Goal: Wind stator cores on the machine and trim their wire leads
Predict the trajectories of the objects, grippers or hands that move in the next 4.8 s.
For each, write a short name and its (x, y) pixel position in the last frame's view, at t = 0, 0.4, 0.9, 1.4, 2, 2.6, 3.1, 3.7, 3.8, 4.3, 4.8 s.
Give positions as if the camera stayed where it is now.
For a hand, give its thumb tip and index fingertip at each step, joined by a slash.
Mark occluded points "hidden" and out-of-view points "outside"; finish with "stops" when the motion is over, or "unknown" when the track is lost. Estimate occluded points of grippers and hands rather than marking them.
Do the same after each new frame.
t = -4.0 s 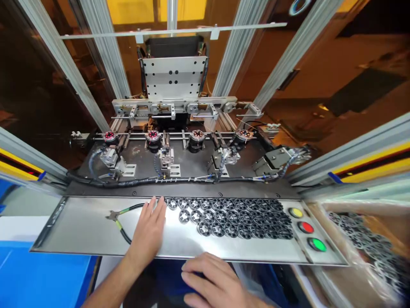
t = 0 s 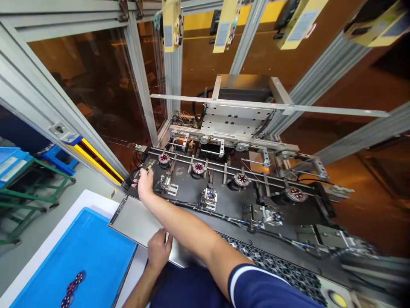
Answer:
green and black wire cutters: (147, 169) (152, 169) (154, 168) (146, 168) (188, 180) (188, 181) (205, 207) (240, 195) stops
right hand: (141, 168)/(143, 168) (147, 166)/(147, 167) (148, 165)/(148, 166) (138, 168)/(136, 171) (186, 178)/(185, 179) (188, 178)/(187, 179) (206, 216)/(201, 198) (240, 195)/(237, 193) (241, 195)/(238, 193) (244, 195)/(239, 194) (244, 196)/(239, 195)

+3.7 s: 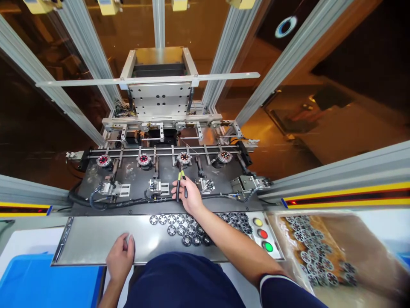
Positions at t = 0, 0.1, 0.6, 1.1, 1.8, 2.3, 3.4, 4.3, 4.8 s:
green and black wire cutters: (182, 180) (183, 180) (183, 181) (182, 181) (221, 193) (227, 174) (136, 249) (142, 247) (142, 247)
red wound stator: (104, 160) (104, 160) (104, 160) (104, 160) (104, 160) (104, 160) (104, 160) (103, 171) (108, 170)
left hand: (131, 238)/(127, 235) (131, 237)/(128, 235) (132, 239)/(129, 237) (132, 240)/(130, 238) (129, 237)/(126, 234) (130, 235)/(125, 232) (132, 251)/(145, 257) (104, 172)/(101, 164) (108, 170)/(108, 165)
right hand: (179, 181)/(178, 180) (181, 180)/(180, 179) (183, 180)/(181, 179) (183, 180)/(181, 180) (234, 199)/(215, 184) (233, 171)/(227, 169) (132, 267)/(130, 250) (148, 171)/(142, 166) (144, 172)/(142, 168)

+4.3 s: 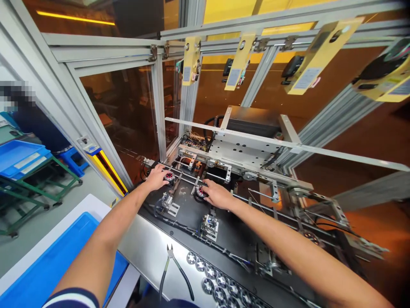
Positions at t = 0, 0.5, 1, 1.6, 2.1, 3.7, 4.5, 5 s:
red wound stator: (168, 176) (169, 177) (169, 173) (139, 239) hidden hidden hidden (141, 236)
red wound stator: (202, 191) (202, 190) (203, 189) (155, 257) (154, 242) stops
copper wound stator: (248, 207) (248, 207) (248, 207) (248, 207) (248, 207) (254, 200) (143, 233) (142, 247)
copper wound stator: (312, 239) (312, 239) (312, 239) hidden hidden hidden (307, 230) (211, 257)
left hand: (170, 178)/(170, 171) (171, 178)/(171, 173) (175, 173)/(175, 168) (147, 247)/(148, 241) (147, 243)/(149, 235) (255, 203)/(257, 197) (139, 242)/(141, 244) (146, 253)/(145, 246)
right hand: (206, 197)/(201, 189) (200, 195)/(199, 190) (199, 189)/(198, 184) (157, 264)/(154, 268) (189, 260)/(180, 248) unknown

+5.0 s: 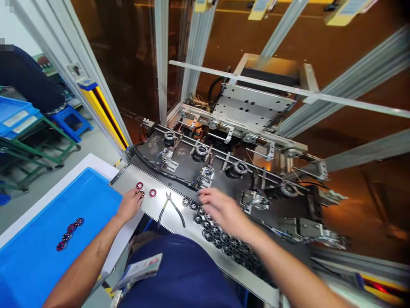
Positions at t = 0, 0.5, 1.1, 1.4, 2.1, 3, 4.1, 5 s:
red wound stator: (140, 185) (140, 185) (140, 185) (140, 185) (140, 185) (145, 212) hidden (139, 183)
red wound stator: (152, 192) (152, 192) (152, 192) (152, 192) (152, 192) (152, 192) (153, 185) (161, 205)
copper wound stator: (141, 194) (133, 197) stops
copper wound stator: (201, 198) (151, 209) (152, 202) stops
black marker pen: (119, 175) (119, 175) (112, 180) (163, 237) (199, 229) (185, 237) (204, 235) (197, 226)
black marker cap: hidden hidden hidden (147, 238) hidden (130, 202) hidden (145, 198)
left hand: (145, 198)/(143, 194) (130, 195)/(129, 189) (124, 185)/(123, 184) (153, 243)/(152, 243) (144, 184)/(141, 179) (141, 220)/(135, 205) (157, 187)/(152, 182) (159, 213)/(149, 200)
right hand: (207, 203)/(203, 204) (147, 218)/(147, 211) (154, 209)/(152, 202) (148, 240)/(143, 240) (189, 225)/(183, 220) (168, 230)/(165, 226) (189, 225)/(186, 225) (181, 219)/(178, 217)

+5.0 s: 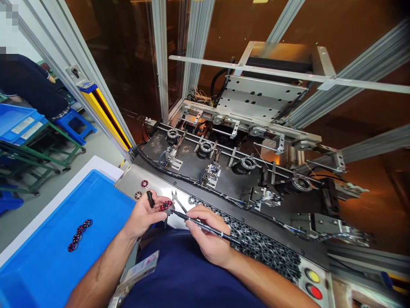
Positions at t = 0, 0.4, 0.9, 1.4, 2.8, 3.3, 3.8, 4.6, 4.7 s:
red wound stator: (167, 206) (163, 199) (158, 185) stops
copper wound stator: (158, 201) (158, 201) (158, 201) (158, 201) (158, 201) (157, 200) (163, 211) (163, 210) (160, 203)
black marker pen: (206, 228) (214, 223) (212, 230) (204, 231) (203, 232) (208, 227) (201, 228) (204, 229) (205, 228)
black marker cap: (151, 199) (149, 192) (133, 191) (129, 200) (135, 194) (140, 199) (147, 207) (147, 207) (146, 202)
left hand: (166, 214)/(155, 201) (165, 202)/(154, 194) (146, 195)/(141, 192) (141, 196)/(136, 196) (143, 190)/(141, 190) (159, 200)/(156, 199) (163, 216)/(152, 208) (163, 213)/(151, 207) (162, 208)/(151, 205)

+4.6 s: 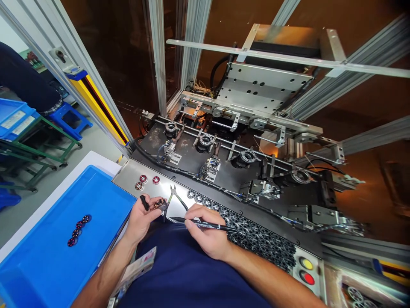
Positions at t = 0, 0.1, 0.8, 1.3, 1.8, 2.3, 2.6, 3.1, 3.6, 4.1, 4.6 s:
copper wound stator: (161, 205) (159, 198) (154, 192) stops
black marker pen: (204, 224) (205, 223) (198, 228) (192, 230) (207, 226) (205, 232) (190, 226) (125, 177) (118, 173) stops
black marker cap: (145, 203) (144, 198) (156, 215) (160, 225) (163, 226) (168, 232) (165, 229) hidden hidden hidden hidden
bare gray stator core: (190, 194) (190, 194) (190, 194) (190, 194) (190, 194) (190, 194) (190, 194) (190, 194) (190, 194) (188, 198) (174, 210)
left hand: (161, 208)/(150, 203) (161, 203)/(149, 200) (159, 219)/(165, 207) (162, 230)/(168, 217) (159, 230)/(169, 220) (166, 236)/(176, 226) (166, 233)/(173, 227) (130, 180)/(129, 178) (126, 178)/(120, 173) (104, 207)/(145, 192) (164, 209)/(170, 195)
right hand: (187, 219)/(185, 221) (188, 218)/(188, 219) (181, 219)/(183, 221) (176, 225)/(178, 226) (179, 227)/(181, 226) (174, 235)/(174, 232) (189, 219)/(185, 222) (190, 207)/(190, 203) (194, 201)/(190, 196) (187, 202)/(186, 199) (172, 218)/(167, 204)

